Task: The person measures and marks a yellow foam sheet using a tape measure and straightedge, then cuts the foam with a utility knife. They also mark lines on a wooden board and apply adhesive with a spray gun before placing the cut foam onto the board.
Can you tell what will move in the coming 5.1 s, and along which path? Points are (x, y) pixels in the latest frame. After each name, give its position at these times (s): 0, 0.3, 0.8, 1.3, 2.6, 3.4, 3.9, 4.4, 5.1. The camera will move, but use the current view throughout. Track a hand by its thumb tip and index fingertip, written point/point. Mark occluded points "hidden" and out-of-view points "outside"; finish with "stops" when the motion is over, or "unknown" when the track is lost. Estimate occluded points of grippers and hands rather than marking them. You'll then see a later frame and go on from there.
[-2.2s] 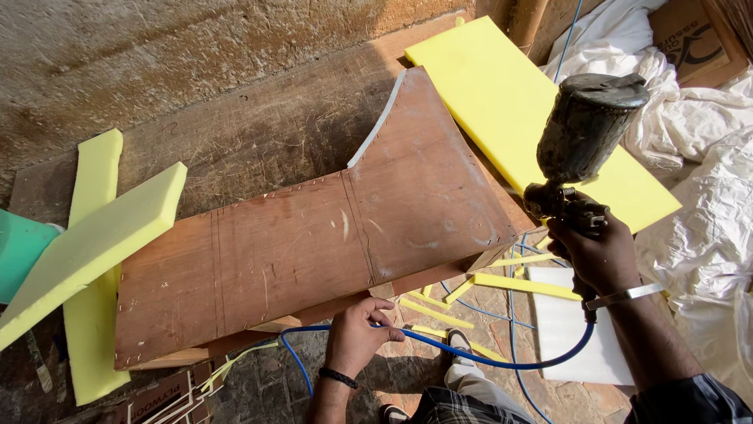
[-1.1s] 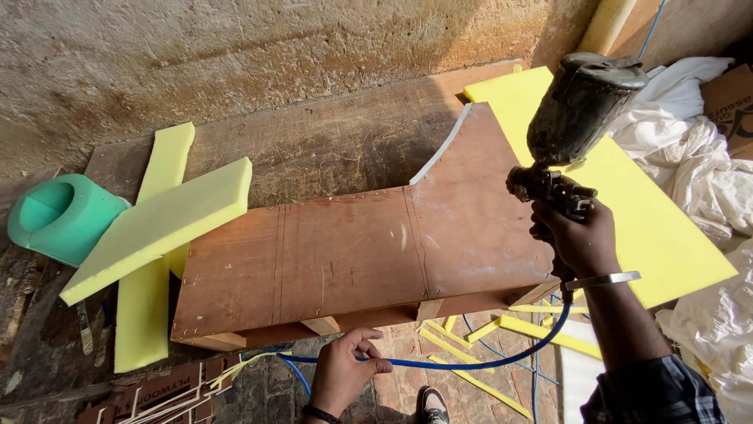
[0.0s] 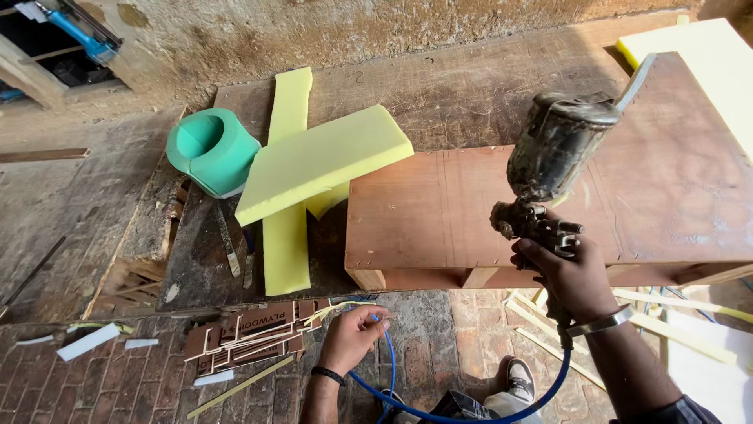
metal spray gun: (544, 188) (507, 189) (518, 204) (469, 261) (461, 198) (458, 237) (492, 239) (463, 204) (474, 263)
blue air hose: (453, 419) (408, 396) (478, 395) (320, 367) (321, 375) (311, 369) (373, 412) (391, 407) outside
square yellow foam sheet: (320, 161) (320, 161) (327, 159) (302, 184) (311, 146) (337, 154) stops
left hand: (385, 324)/(385, 315) (333, 238)/(326, 222) (303, 183)/(310, 186) (251, 231)/(251, 244) (315, 202)/(315, 176) (336, 272)/(338, 259) (355, 307)/(363, 294) (330, 358)/(330, 350) (317, 317)/(325, 310)
right hand: (526, 242)/(529, 217) (486, 239)/(500, 212) (491, 259)/(514, 227) (439, 316)/(465, 290) (427, 246)/(451, 221) (433, 292)/(462, 262) (454, 287)/(483, 262) (427, 252)/(451, 223) (430, 311)/(462, 284)

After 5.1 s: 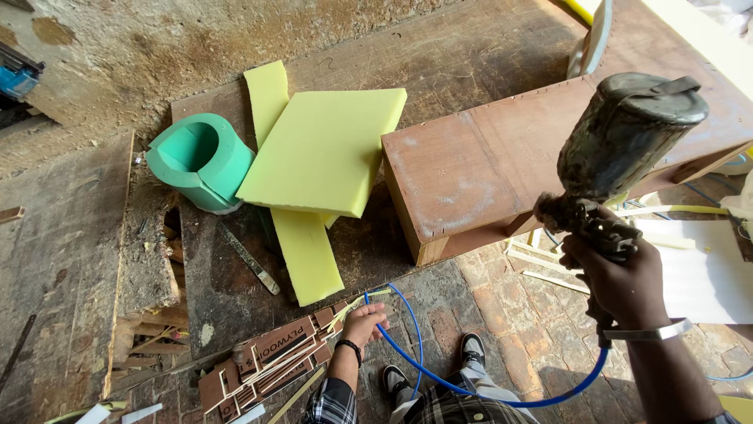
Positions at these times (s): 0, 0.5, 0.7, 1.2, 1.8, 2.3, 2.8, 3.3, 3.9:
metal spray gun: (600, 183) (591, 210) (624, 239) (654, 256) (489, 263) (423, 271) (424, 288) (438, 310) (439, 306)
blue air hose: (482, 397) (435, 399) (425, 409) outside (378, 405) (364, 408) (358, 410) stops
plywood furniture frame: (576, 118) (576, 118) (585, 135) (636, 147) (589, 148) stops
left hand: (381, 315)/(382, 307) (396, 302)/(389, 282) (432, 277)/(426, 259) (506, 328)/(508, 300) (330, 354)/(322, 355) (322, 334)/(312, 337) (326, 327)/(315, 330) (333, 327)/(320, 331) (333, 327)/(320, 333)
right hand: (571, 242)/(584, 208) (565, 270)/(585, 234) (594, 301)/(608, 265) (596, 310)/(603, 283) (458, 300)/(481, 286) (419, 311)/(444, 300) (419, 319)/(450, 307) (426, 332)/(457, 318) (424, 332)/(447, 318)

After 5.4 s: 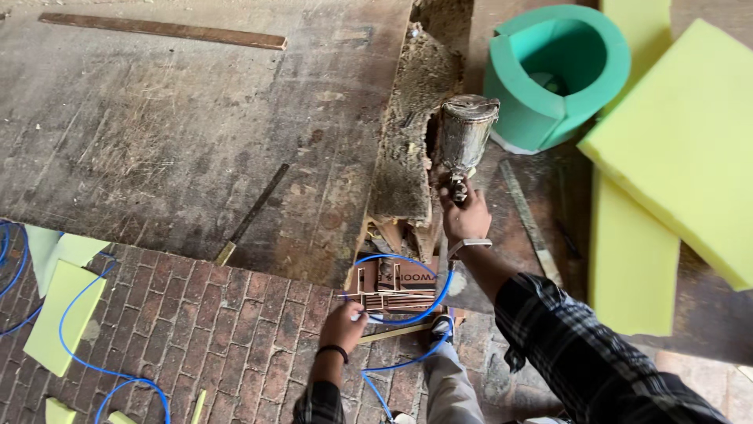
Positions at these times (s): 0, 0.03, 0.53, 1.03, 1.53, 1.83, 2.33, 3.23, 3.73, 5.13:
metal spray gun: (464, 147) (457, 141) (428, 141) (430, 133) stops
blue air hose: (414, 319) (413, 311) (405, 286) outside stops
square yellow foam sheet: (688, 147) (688, 147) (688, 147) (688, 147) (643, 118) outside outside outside outside outside
left hand: (367, 314)/(362, 310) (368, 314)/(363, 308) (388, 298)/(388, 293) (614, 299)/(614, 281) (644, 157)/(632, 159) (692, 206)/(697, 192) (666, 382)/(637, 346) outside/(679, 409) outside/(666, 402) outside
right hand: (443, 191)/(464, 176) (438, 184)/(461, 170) (411, 195)/(443, 169) outside outside outside outside outside outside outside

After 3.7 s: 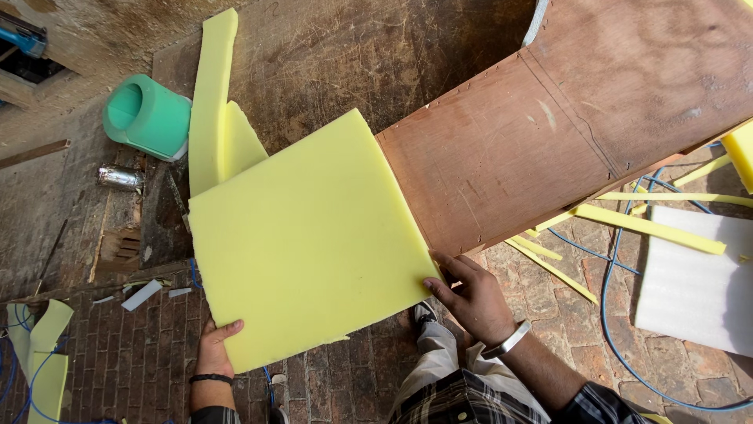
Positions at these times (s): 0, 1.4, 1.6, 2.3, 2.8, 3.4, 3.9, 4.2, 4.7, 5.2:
square yellow foam sheet: (312, 244) (299, 248) (298, 249) (353, 249) (347, 247) (354, 247) (356, 241) (356, 238) (347, 239) (338, 242)
left hand: (241, 321)/(239, 310) (379, 220)/(375, 187) (351, 221)/(349, 192) (292, 229)/(304, 212) (285, 220)/(293, 199) (291, 219)/(314, 206) (287, 207)/(311, 196) (277, 212)/(287, 197) (282, 234)/(280, 210) (278, 262)/(265, 248)
right hand: (428, 283)/(433, 255) (358, 270)/(371, 228) (333, 261)/(348, 201) (335, 273)/(333, 202) (339, 263)/(335, 195) (339, 260)/(337, 193) (345, 259)/(340, 193) (343, 257)/(341, 192) (348, 254)/(346, 188) (345, 253)/(346, 187)

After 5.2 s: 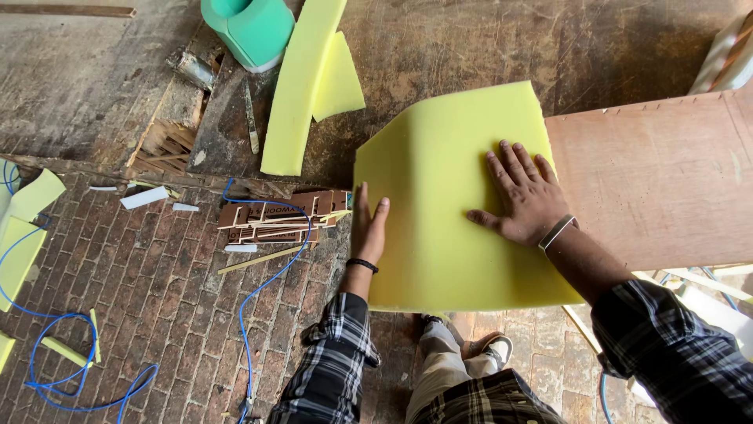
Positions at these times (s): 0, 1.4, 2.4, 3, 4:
square yellow foam sheet: (459, 200) (442, 214) (438, 156) stops
left hand: (381, 198)/(361, 181) (391, 131)/(364, 138) (568, 118)/(557, 83) (589, 240)/(564, 259) outside
right hand: (471, 212)/(494, 148) (440, 212)/(466, 150) outside outside outside

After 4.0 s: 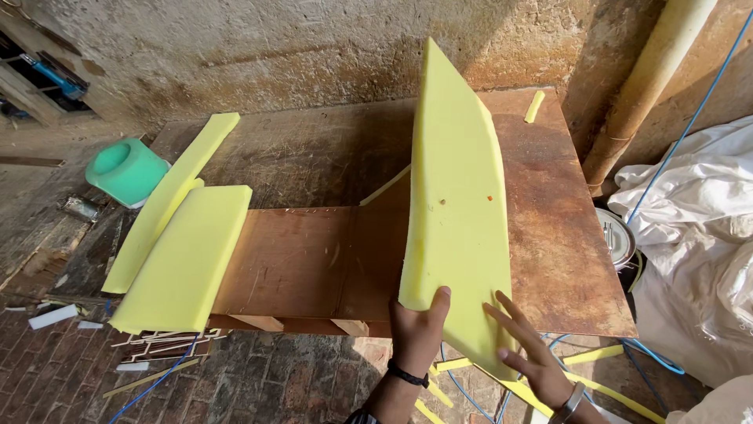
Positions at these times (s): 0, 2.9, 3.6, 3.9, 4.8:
long wide yellow foam sheet: (456, 218) (358, 187) (368, 187) (426, 172) (437, 176)
left hand: (447, 287)/(444, 277) (378, 316)/(383, 328) (380, 307)/(380, 320) (414, 267)/(391, 243) (445, 187)/(422, 161)

